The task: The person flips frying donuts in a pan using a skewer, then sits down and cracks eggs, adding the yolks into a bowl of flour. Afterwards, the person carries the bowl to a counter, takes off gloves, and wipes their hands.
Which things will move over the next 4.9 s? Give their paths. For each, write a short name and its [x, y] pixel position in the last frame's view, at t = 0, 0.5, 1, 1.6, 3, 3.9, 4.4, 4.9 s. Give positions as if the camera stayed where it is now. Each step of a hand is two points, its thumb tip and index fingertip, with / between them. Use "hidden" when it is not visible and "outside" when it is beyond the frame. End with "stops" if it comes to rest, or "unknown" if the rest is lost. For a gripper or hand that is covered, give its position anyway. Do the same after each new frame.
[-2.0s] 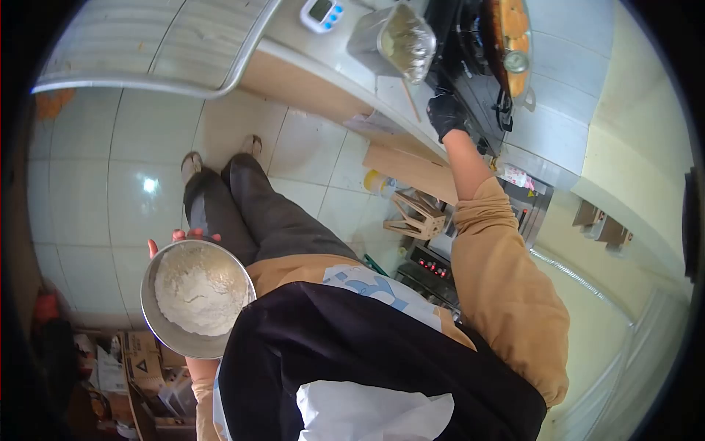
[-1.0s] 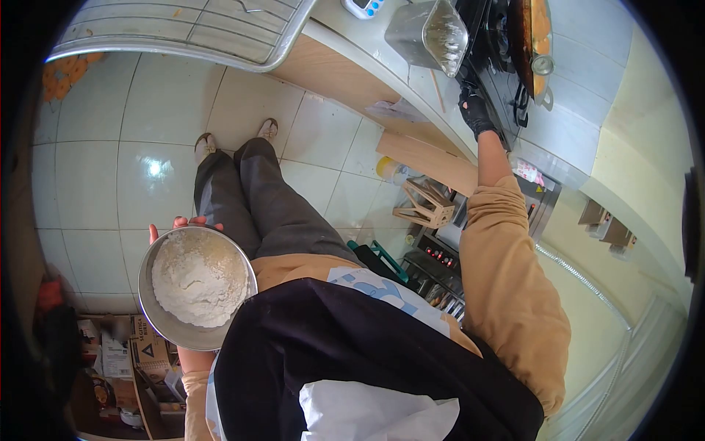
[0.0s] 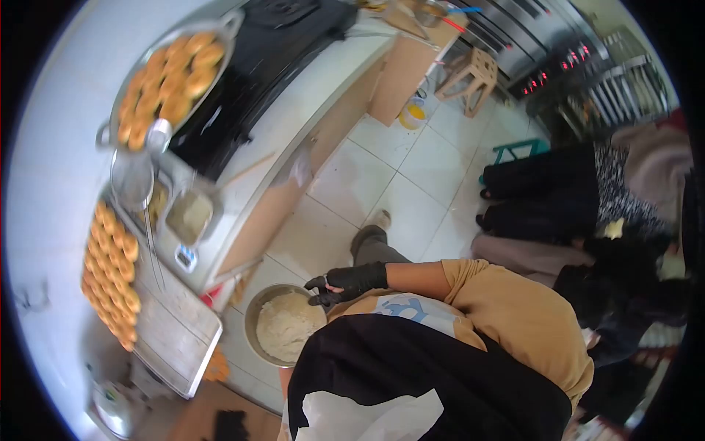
steel bowl of flour: [285, 325] [388, 178] [480, 149] [496, 114] [451, 114] [434, 113] [428, 116] [428, 116]
left hand: [241, 303]/[254, 290] [402, 135]/[407, 140] [436, 103]/[429, 102] [476, 105]/[468, 113] [459, 129]/[458, 132] [441, 110]/[440, 109] [439, 115]/[436, 116] [435, 118]/[432, 121]
right hand: [318, 301]/[310, 291] [454, 166]/[455, 175] [505, 143]/[503, 144] [518, 105]/[519, 108] [471, 104]/[470, 104] [445, 105]/[446, 107] [432, 69]/[433, 61] [425, 55]/[424, 51]

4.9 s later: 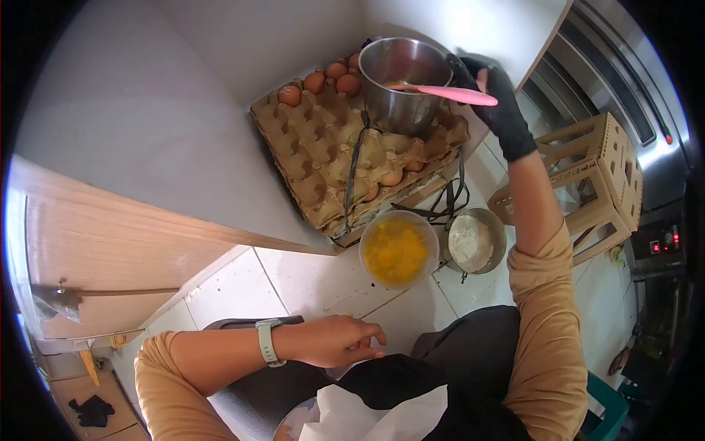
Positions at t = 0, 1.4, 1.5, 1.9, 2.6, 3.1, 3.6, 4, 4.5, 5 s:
steel pot with pink spatula: [404, 84] [305, 135] stops
brown egg: [348, 85] [348, 85] [350, 77] [459, 113] [559, 172] [526, 184] [430, 233] [408, 236] [411, 233] [403, 139]
brown egg: [314, 83] [314, 83] [314, 83] [314, 83] [340, 60] [412, 60] [398, 250] [391, 255] [393, 256] [398, 255]
left hand: [379, 357]/[379, 347] [343, 364]/[348, 349] [350, 355]/[356, 341] [441, 187]/[437, 167] [338, 76]/[327, 66] [435, 68]/[412, 52] [389, 239]/[409, 236] [380, 242]/[398, 241] [384, 245]/[403, 243] [389, 245]/[401, 240]
right hand: [457, 71]/[455, 57] [348, 83]/[340, 80] [359, 77]/[354, 69] [476, 116]/[455, 104] [575, 179]/[557, 164] [546, 190]/[526, 173] [432, 258]/[438, 212] [416, 247]/[411, 225] [422, 244]/[414, 220] [401, 156]/[408, 126]

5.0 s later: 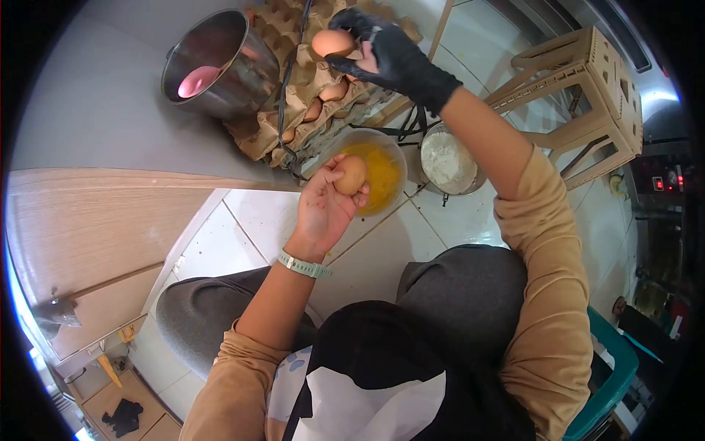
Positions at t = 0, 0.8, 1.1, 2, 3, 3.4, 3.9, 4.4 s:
brown egg: [349, 174] [358, 155] [359, 159] [361, 153] stops
left hand: [333, 162]/[349, 157] [354, 161]/[348, 150] [355, 166]/[348, 154] [350, 164]/[344, 145] [361, 177]/[343, 155] [359, 174]/[340, 150] stops
right hand: [330, 61]/[335, 28] [361, 164]/[361, 137] [359, 171]/[363, 147] [376, 154]/[359, 128] [396, 145]/[361, 139] [388, 160]/[370, 126] [387, 155]/[369, 129] [382, 167]/[370, 134]

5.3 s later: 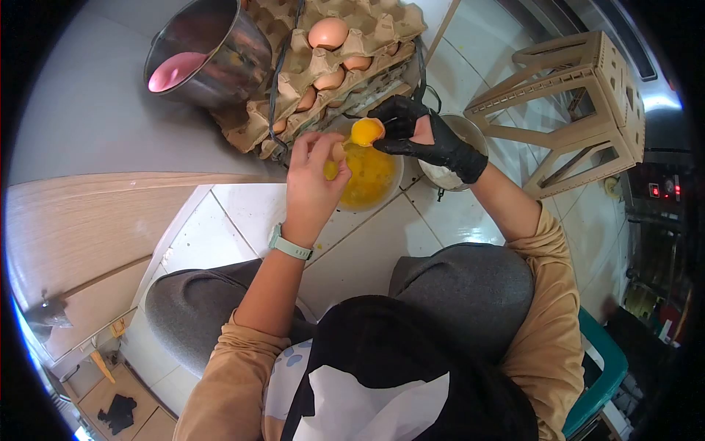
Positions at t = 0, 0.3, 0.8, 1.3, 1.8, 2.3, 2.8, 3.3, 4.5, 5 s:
brown egg: [366, 132] [370, 120] [369, 123] [359, 135] [342, 137] [342, 139] [355, 141] [356, 136] [379, 121] [367, 135]
left hand: [340, 165]/[339, 138] [338, 168]/[339, 142] [348, 154]/[334, 130] [356, 158]/[336, 132] [348, 157]/[328, 131] [348, 156]/[329, 129] [350, 158]/[343, 132] [331, 149]/[318, 124] [343, 167]/[339, 140] [353, 160]/[345, 133]
right hand: [380, 149]/[372, 119] [385, 137]/[378, 104] [382, 141]/[375, 106] [379, 155]/[368, 113] [393, 139]/[366, 105] [375, 159]/[367, 119] [370, 163]/[363, 125] [370, 155]/[364, 121] [393, 139]/[384, 106] [385, 151]/[377, 117]

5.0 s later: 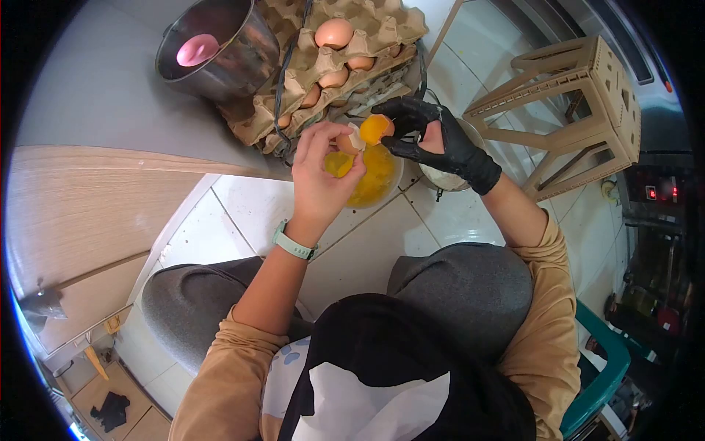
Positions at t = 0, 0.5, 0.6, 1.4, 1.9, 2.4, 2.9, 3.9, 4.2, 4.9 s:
brown egg: [370, 131] [354, 138] [352, 138] [373, 135] [464, 152] [425, 164] [452, 141] hidden hidden hidden
left hand: [356, 155]/[348, 128] [359, 157]/[341, 132] [359, 155]/[342, 131] [344, 153]/[336, 127] [361, 176]/[368, 154] [417, 187]/[409, 158] [452, 170]/[444, 127] [369, 76]/[357, 65] [355, 57]/[348, 56] [329, 64]/[353, 70]
right hand: [386, 147]/[379, 114] [393, 144]/[364, 117] [394, 136]/[372, 107] [388, 154]/[381, 120] [461, 165]/[465, 142] [437, 182]/[437, 146] [477, 153]/[466, 132] [341, 41]/[329, 14] [338, 40]/[317, 19] outside

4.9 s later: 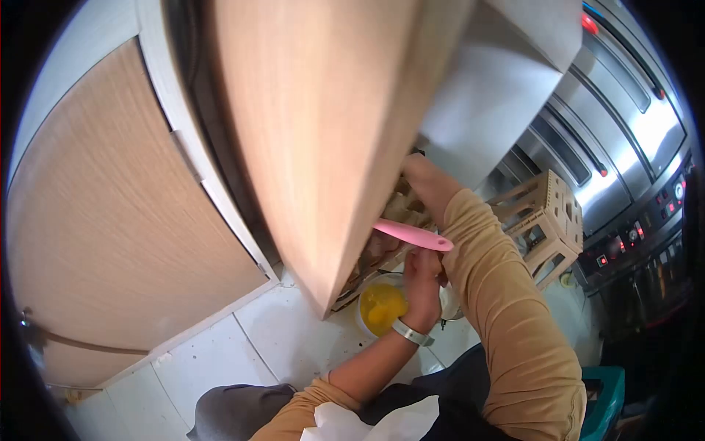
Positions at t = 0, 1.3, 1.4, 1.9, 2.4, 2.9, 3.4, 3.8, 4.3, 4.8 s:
brown egg: hidden [404, 287] [400, 290] [396, 294] [397, 285] [399, 284] [405, 278] [422, 272] [418, 277] [414, 281]
brown egg: hidden [433, 262] [424, 274] [415, 286] [424, 211] [433, 228] [398, 212] stops
left hand: [423, 243]/[430, 247] [401, 275]/[411, 276] [395, 279]/[407, 279] [396, 276]/[409, 276] [391, 274]/[405, 271] [395, 273]/[411, 272] [401, 265]/[412, 273] [430, 273]/[425, 271] [424, 285]/[417, 269] [418, 289]/[411, 275]
right hand: [361, 144]/[355, 133] [442, 269]/[433, 250] [428, 285]/[425, 260] [421, 296]/[422, 270] [427, 229]/[432, 202] [430, 246]/[441, 219] [426, 246]/[427, 224] [437, 279]/[428, 263] [430, 285]/[425, 267] [425, 292]/[421, 273]

